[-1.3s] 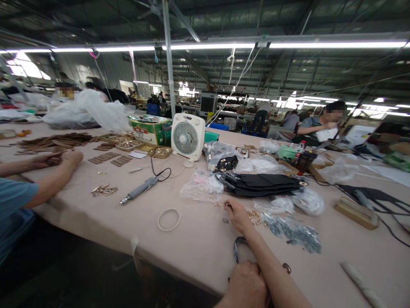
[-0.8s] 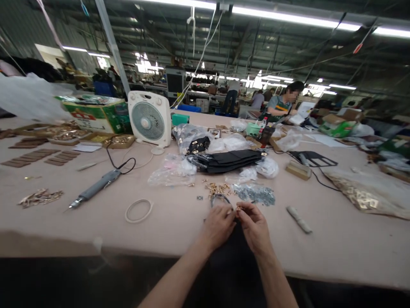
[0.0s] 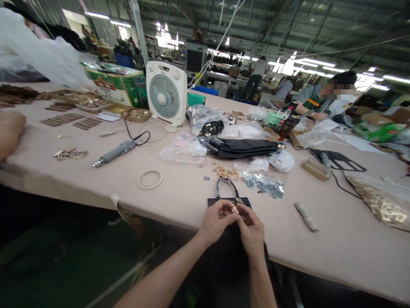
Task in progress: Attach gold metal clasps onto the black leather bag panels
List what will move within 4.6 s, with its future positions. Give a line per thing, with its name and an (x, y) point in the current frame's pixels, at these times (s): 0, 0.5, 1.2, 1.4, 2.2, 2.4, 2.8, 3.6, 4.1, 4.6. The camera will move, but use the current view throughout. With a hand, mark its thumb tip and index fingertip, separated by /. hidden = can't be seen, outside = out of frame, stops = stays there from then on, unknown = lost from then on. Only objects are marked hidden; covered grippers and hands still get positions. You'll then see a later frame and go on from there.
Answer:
black leather bag panel with handle: (229, 252) (229, 252) (229, 252) (229, 252) (229, 252) (229, 252) (229, 253) (230, 253) (231, 252) (240, 248)
gold metal clasp: (234, 210) (235, 208) (237, 214) (237, 213) (238, 217) (238, 216) (243, 215) (233, 211) (238, 206) (247, 206)
left hand: (239, 217)/(235, 209) (233, 210)/(235, 209) (239, 216)/(238, 211) (238, 215)/(238, 210) (238, 219)/(241, 212) (237, 218)/(241, 210) (223, 213)/(218, 194) (222, 206)/(217, 200) (222, 199)/(219, 196) (231, 202)/(229, 198)
right hand: (236, 214)/(238, 207) (237, 215)/(237, 211) (241, 217)/(241, 217) (243, 217)/(241, 215) (247, 212)/(241, 211) (245, 213)/(235, 213) (244, 216)/(245, 212) (233, 213)/(230, 210) (240, 209)/(236, 202) (252, 207)/(245, 202)

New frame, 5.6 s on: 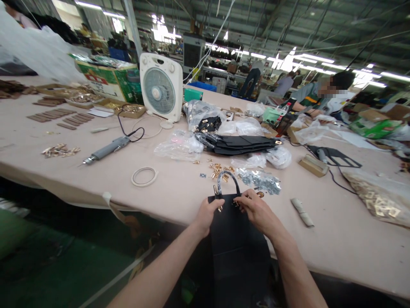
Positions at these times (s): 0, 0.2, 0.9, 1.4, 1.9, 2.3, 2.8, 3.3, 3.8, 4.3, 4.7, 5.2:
black leather bag panel with handle: (237, 246) (237, 245) (238, 244) (237, 242) (237, 244) (236, 244) (253, 243) (253, 242) (260, 240) (274, 272) (243, 250) (237, 244)
left hand: (225, 201)/(226, 199) (224, 199)/(225, 200) (226, 199)/(227, 200) (225, 198)/(227, 200) (225, 195)/(227, 201) (225, 195)/(228, 200) (224, 194)/(230, 193) (221, 194)/(231, 195) (237, 220)/(244, 200) (243, 235)/(242, 221) (222, 208)/(215, 202) (222, 206)/(217, 194)
right hand: (243, 203)/(232, 202) (241, 202)/(232, 198) (240, 206)/(232, 199) (239, 206)/(231, 197) (238, 206)/(229, 199) (238, 212)/(230, 198) (223, 224)/(232, 204) (217, 227)/(222, 210) (245, 245)/(253, 215) (311, 253)/(303, 220) (268, 214)/(258, 204) (263, 203)/(256, 199)

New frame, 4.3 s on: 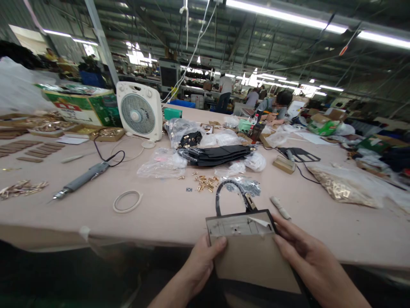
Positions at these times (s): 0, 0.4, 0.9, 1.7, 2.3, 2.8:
black leather bag panel with handle: (251, 264) (229, 253) (224, 250) (225, 252) (228, 233) (229, 233)
left hand: (224, 238)/(225, 226) (206, 217)/(200, 213) (207, 216)/(202, 205) (226, 223)/(224, 212) (224, 220)/(225, 210) (224, 220)/(225, 209)
right hand: (274, 238)/(268, 213) (247, 214)/(240, 207) (243, 206)/(237, 203) (238, 210)/(236, 210) (251, 187)/(248, 186) (238, 184)/(238, 185)

